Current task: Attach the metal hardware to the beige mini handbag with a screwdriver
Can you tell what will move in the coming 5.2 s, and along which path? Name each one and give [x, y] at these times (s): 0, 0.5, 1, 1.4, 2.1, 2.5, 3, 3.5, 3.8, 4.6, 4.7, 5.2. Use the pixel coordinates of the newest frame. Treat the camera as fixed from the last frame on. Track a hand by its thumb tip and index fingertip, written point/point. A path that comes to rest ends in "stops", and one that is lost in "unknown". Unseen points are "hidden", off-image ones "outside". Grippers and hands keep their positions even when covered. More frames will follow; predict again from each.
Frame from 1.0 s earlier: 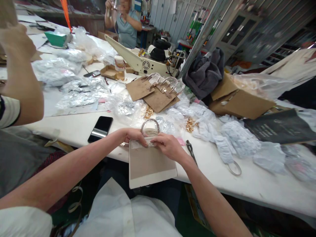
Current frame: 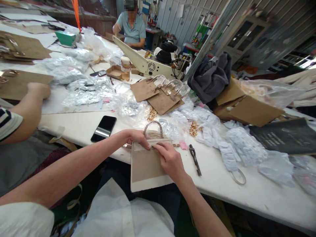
dark flat screwdriver tool: [195, 159] [195, 159] [195, 158] [209, 161] [170, 143] [166, 144] [173, 143] [164, 138] [159, 134] [166, 140] [170, 138] [165, 140]
right hand: [161, 150]/[152, 146] [160, 151]/[152, 148] [187, 147]/[192, 146] [217, 145]/[213, 149] [177, 132]/[172, 146] [172, 132]/[170, 148] [183, 129]/[178, 145] [167, 119]/[169, 136] [156, 115]/[162, 129] [173, 125]/[173, 141] [176, 119]/[176, 136] [173, 125]/[173, 141]

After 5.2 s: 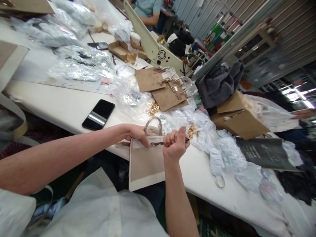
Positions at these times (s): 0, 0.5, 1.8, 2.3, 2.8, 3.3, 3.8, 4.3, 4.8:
beige mini handbag panel: [149, 162] [150, 163] [147, 162] [150, 163] [148, 164] [149, 163] [151, 164] [155, 170] [155, 178]
dark flat screwdriver tool: [170, 142] [174, 149] [167, 150] [171, 139] [163, 139] [176, 147] [199, 164] [196, 160] [196, 160]
small square metal backing plate: [153, 144] [155, 145] [153, 144] [154, 144] [152, 145] [153, 145] [155, 146] [155, 150] [158, 152]
left hand: [148, 149]/[152, 145] [149, 148]/[152, 146] [148, 149]/[151, 146] [149, 150]/[151, 145] [148, 150]/[151, 145] [148, 150]/[152, 146] [152, 150]/[153, 148] [154, 152]/[154, 150] [147, 152]/[143, 150]
right hand: [184, 128]/[177, 144] [186, 134]/[177, 150] [181, 139]/[171, 153] [184, 119]/[177, 137] [171, 119]/[168, 137] [193, 132]/[183, 148] [195, 145]/[196, 153] [177, 153]/[169, 146] [176, 154]/[169, 149]

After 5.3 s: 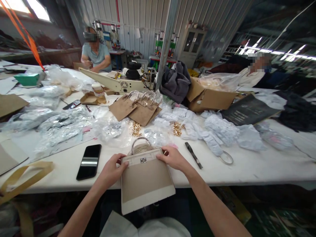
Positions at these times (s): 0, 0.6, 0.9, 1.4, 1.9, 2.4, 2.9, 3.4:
beige mini handbag panel: [146, 178] [148, 178] [148, 177] [144, 178] [143, 178] [142, 176] stops
right hand: [157, 156]/[158, 156] [157, 154]/[157, 154] [156, 146]/[159, 146] [113, 137]/[107, 138] [112, 139]/[113, 138] [110, 134]/[111, 134] [106, 133]/[108, 131] [105, 131]/[108, 129]

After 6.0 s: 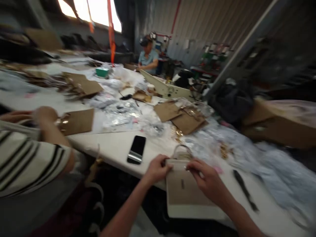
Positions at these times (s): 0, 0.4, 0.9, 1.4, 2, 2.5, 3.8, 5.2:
beige mini handbag panel: [190, 189] [190, 193] [192, 193] [195, 193] [193, 192] [194, 193] [195, 190] [195, 193]
left hand: [153, 151]/[157, 155] [172, 167]/[171, 165] [172, 168]/[172, 165] [174, 169]/[172, 165] [174, 169]/[171, 165] [173, 169]/[171, 165] [174, 160]/[169, 152] [203, 178]/[202, 164]
right hand: [188, 166]/[184, 168] [180, 174]/[176, 166] [178, 170]/[176, 170] [184, 166]/[178, 165] [181, 168]/[176, 166] [185, 170]/[177, 168] [231, 170]/[228, 163] [212, 171]/[207, 168]

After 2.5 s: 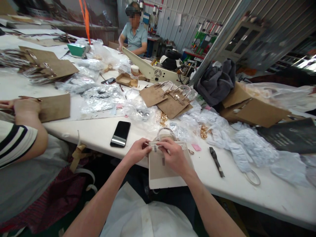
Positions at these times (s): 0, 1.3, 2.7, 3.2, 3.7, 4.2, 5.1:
dark flat screwdriver tool: [217, 161] [217, 161] [217, 161] [217, 161] [221, 158] [226, 154] [205, 144]
left hand: [152, 148]/[152, 146] [153, 140]/[150, 134] [179, 154]/[180, 142] [180, 154]/[180, 142] [180, 154]/[180, 142] [179, 146]/[179, 141] [178, 147]/[179, 143]
right hand: [162, 148]/[155, 147] [201, 145]/[200, 139] [187, 147]/[183, 146] [185, 146]/[182, 145] [204, 142]/[200, 140] [220, 148]/[218, 148] [212, 129]/[205, 143]

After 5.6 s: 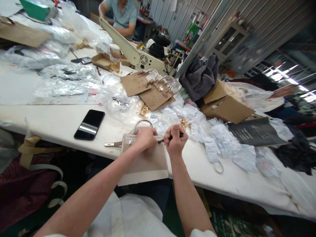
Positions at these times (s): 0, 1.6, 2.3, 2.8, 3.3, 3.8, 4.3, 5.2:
dark flat screwdriver tool: [170, 138] hidden [168, 135] [163, 129] [165, 133] [166, 138] [164, 140] [153, 136]
left hand: [154, 140]/[157, 137] [154, 140]/[156, 137] [152, 140]/[156, 138] [153, 140]/[157, 138] [153, 140]/[156, 138] [154, 140]/[157, 137] [150, 141]/[156, 135] [125, 141]/[124, 138]

